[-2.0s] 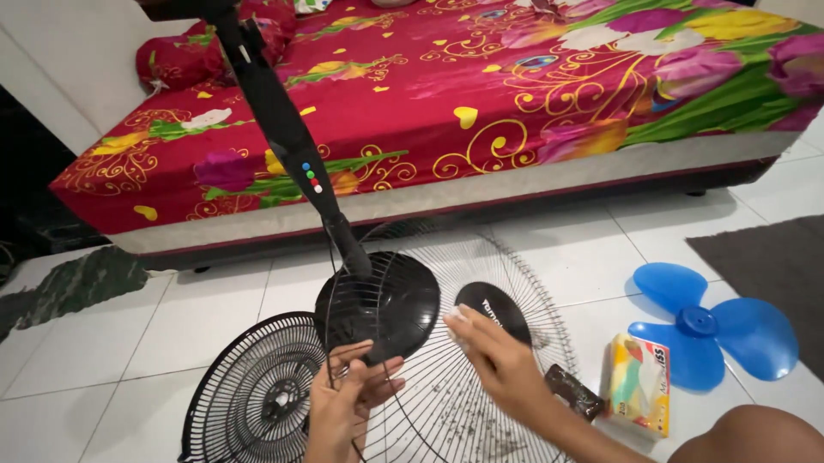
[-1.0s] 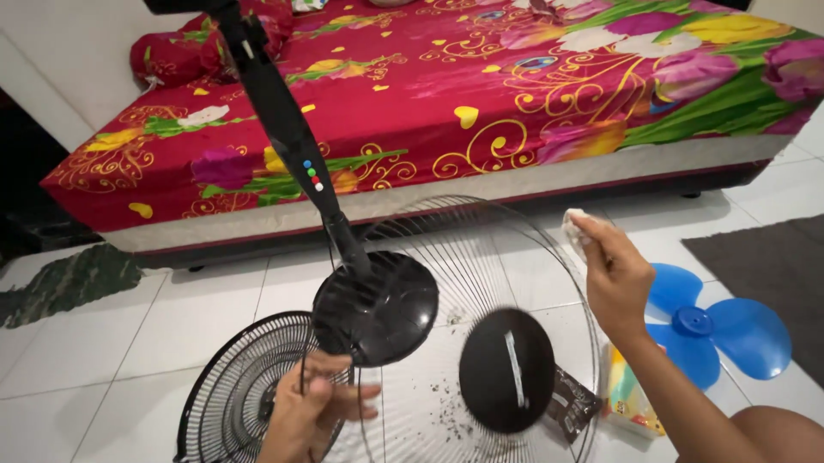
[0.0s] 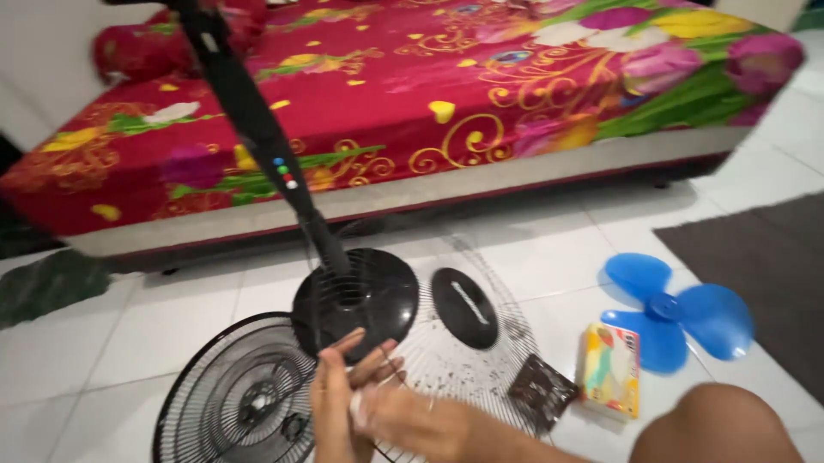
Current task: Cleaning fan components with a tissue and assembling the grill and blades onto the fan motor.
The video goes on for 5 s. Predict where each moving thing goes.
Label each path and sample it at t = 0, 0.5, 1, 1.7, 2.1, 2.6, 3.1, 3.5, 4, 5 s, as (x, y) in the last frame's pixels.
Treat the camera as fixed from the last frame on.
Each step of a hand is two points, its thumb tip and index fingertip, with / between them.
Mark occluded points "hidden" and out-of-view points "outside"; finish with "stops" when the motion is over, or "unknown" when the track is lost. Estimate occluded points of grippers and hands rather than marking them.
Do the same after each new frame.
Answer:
black wire front fan grill: (431, 328) (399, 311) (389, 325) (364, 311) (350, 312) (355, 301) (333, 312) (344, 304) (343, 321) (361, 355)
crumpled white tissue: (359, 408) (345, 305) (324, 311) (338, 345) (326, 373) (401, 307) (382, 371) (449, 272) (415, 369) (366, 426)
left hand: (327, 351)/(361, 335) (302, 343)/(336, 327) (279, 346)/(316, 316) (232, 346)/(274, 317) (217, 346)/(258, 321) (213, 345)/(265, 320) (184, 345)/(241, 320) (191, 347)/(242, 319) (183, 345)/(238, 319) (226, 344)/(269, 322)
right hand: (395, 448)/(367, 422) (363, 342)/(338, 310) (338, 349)/(314, 327) (383, 382)/(329, 357) (356, 419)/(322, 386) (411, 347)/(393, 311) (398, 389)/(381, 352) (466, 293)/(450, 253) (429, 404)/(414, 370) outside/(362, 436)

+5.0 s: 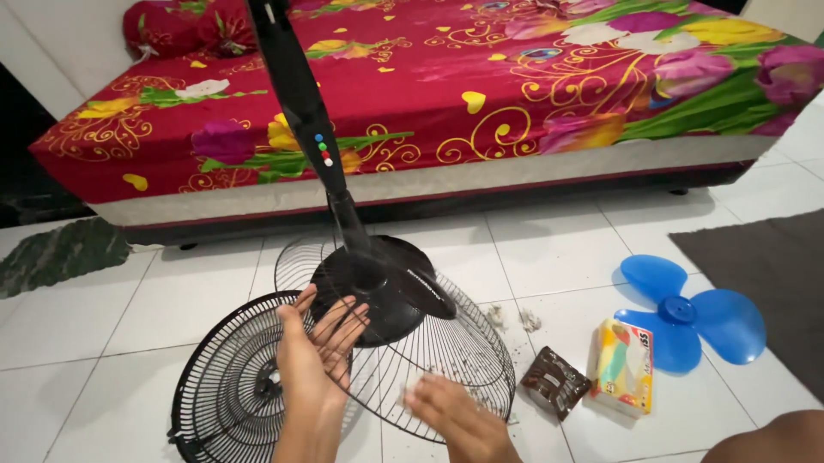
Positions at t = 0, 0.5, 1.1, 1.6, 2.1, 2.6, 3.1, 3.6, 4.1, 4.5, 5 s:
black wire front fan grill: (402, 328) (395, 314) (391, 295) (417, 327) (425, 333) (429, 317) (440, 347) (468, 320) (457, 320) (434, 322) (400, 318)
crumpled white tissue: (411, 392) (417, 317) (395, 307) (449, 312) (515, 326) (506, 344) (468, 362) (504, 309) (485, 306) (448, 355) (430, 397)
left hand: (277, 307)/(315, 290) (291, 306)/(322, 286) (341, 311)/(364, 294) (326, 310)/(360, 291) (310, 300)/(351, 285) (361, 296)/(368, 276) (432, 323)/(395, 292) (388, 304)/(400, 270) (366, 305)/(384, 269) (356, 307)/(365, 277) (352, 311)/(344, 284)
right hand: outside/(405, 402) (449, 348)/(427, 318) (418, 324)/(405, 289) (476, 331)/(457, 309) (520, 315)/(508, 306) (521, 392)/(504, 353) (462, 395)/(464, 351) (512, 310)/(503, 307) (490, 325)/(486, 310) (464, 369)/(459, 357) (436, 412)/(434, 394)

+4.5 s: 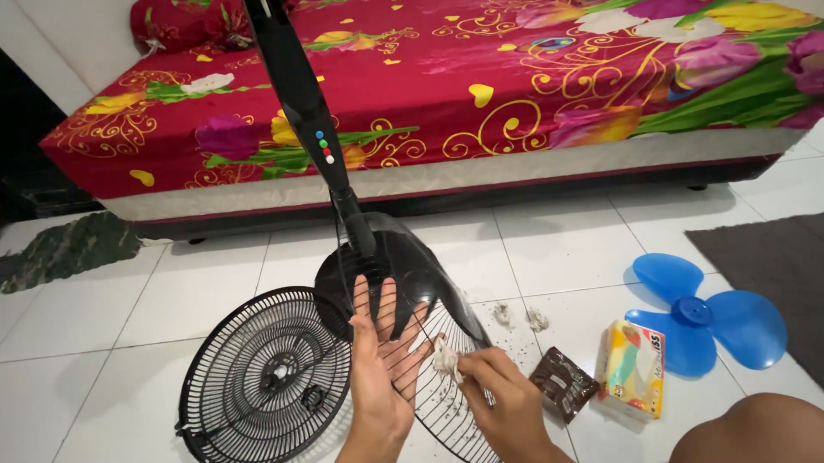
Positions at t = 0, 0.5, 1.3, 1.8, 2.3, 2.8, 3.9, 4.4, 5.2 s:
black wire front fan grill: (431, 328) (397, 323) (421, 324) (394, 336) (421, 362) (446, 345) (444, 329) (432, 328) (423, 338)
crumpled white tissue: (447, 360) (426, 405) (456, 387) (426, 434) (445, 407) (475, 343) (434, 425) (475, 380) (457, 392)
left hand: (349, 313)/(361, 279) (345, 317)/(340, 286) (307, 309)/(319, 274) (294, 315)/(302, 288) (400, 328)/(381, 310) (399, 327)/(392, 290) (333, 318)/(338, 285) (311, 316)/(327, 279) (285, 315)/(304, 283)
right hand: (463, 375)/(458, 362) (432, 420)/(430, 402) (466, 399)/(457, 379) (433, 454)/(429, 427) (433, 427)/(446, 403) (487, 351)/(477, 339) (463, 442)/(459, 414) (499, 380)/(489, 362) (474, 412)/(462, 389)

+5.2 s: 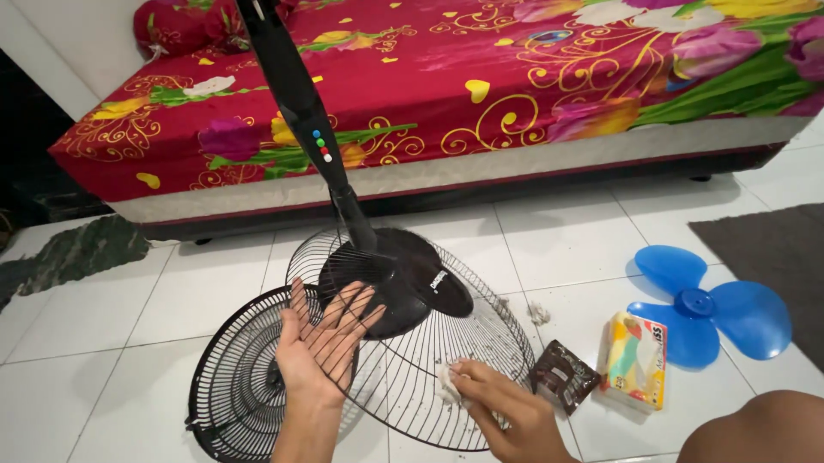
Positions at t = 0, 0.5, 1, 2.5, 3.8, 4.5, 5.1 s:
black wire front fan grill: (418, 332) (409, 330) (397, 315) (398, 308) (409, 297) (409, 296) (388, 308)
crumpled white tissue: (451, 383) (449, 390) (461, 360) (417, 307) (367, 313) (417, 271) (379, 390)
left hand: (283, 311)/(301, 279) (279, 311)/(296, 283) (274, 314)/(286, 285) (372, 295)/(355, 266) (290, 285)/(338, 260) (282, 300)/(307, 263) (286, 309)/(299, 279)
right hand: (467, 402)/(455, 380) (464, 405)/(455, 392) (480, 373)/(473, 353) (440, 323)/(416, 296) (390, 326)/(372, 313) (437, 291)/(425, 273) (402, 397)/(384, 388)

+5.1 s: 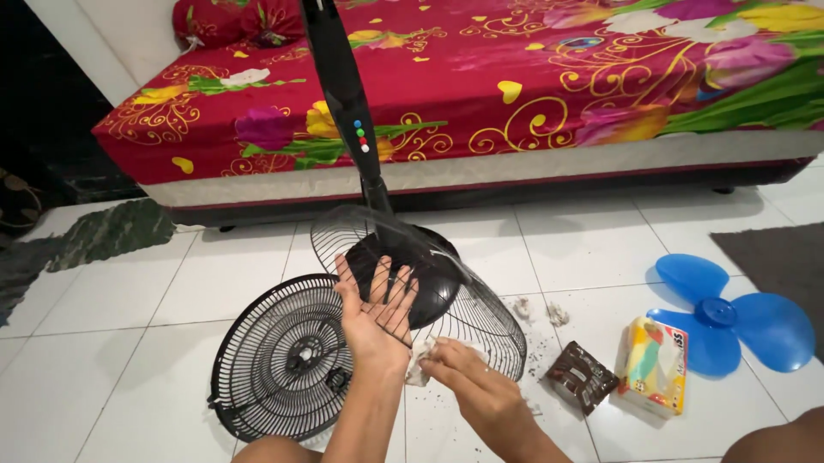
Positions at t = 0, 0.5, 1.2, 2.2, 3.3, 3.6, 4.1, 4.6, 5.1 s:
black wire front fan grill: (427, 289) (459, 293) (425, 276) (437, 282) (426, 315) (452, 314) (472, 306) (461, 302) (451, 294)
crumpled white tissue: (421, 364) (490, 253) (431, 382) (475, 348) (445, 339) (486, 302) (501, 292) (454, 336) (487, 326)
left hand: (333, 283)/(342, 258) (348, 277)/(363, 248) (315, 281)/(324, 253) (311, 281)/(329, 251) (406, 296)/(424, 279) (397, 291)/(394, 264) (394, 280)/(409, 254) (368, 280)/(382, 257) (354, 276)/(366, 253)
right hand: (442, 372)/(427, 362) (510, 271)/(502, 249) (457, 391)/(439, 377) (494, 369)/(482, 343) (452, 376)/(450, 341) (507, 318)/(499, 300) (511, 306)/(509, 290) (467, 362)/(459, 333) (509, 350)/(492, 330)

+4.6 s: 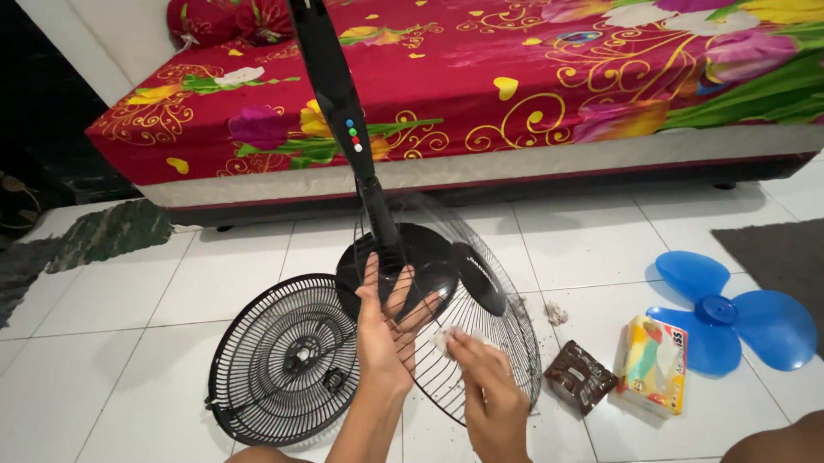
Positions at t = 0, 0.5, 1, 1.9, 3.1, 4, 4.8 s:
black wire front fan grill: (453, 306) (443, 298) (447, 300) (445, 298) (420, 308) (460, 303) (444, 291)
crumpled white tissue: (447, 341) (479, 331) (434, 335) (460, 347) (473, 324) (504, 277) (455, 330)
left hand: (357, 285)/(373, 260) (342, 282)/(357, 256) (370, 288)/(380, 262) (332, 284)/(349, 256) (418, 282)/(371, 262) (372, 288)/(387, 255) (341, 285)/(358, 249)
right hand: (459, 368)/(452, 338) (502, 355)/(485, 336) (428, 366)/(405, 351) (478, 372)/(464, 349) (496, 362)/(482, 326) (507, 284)/(501, 267) (485, 341)/(473, 326)

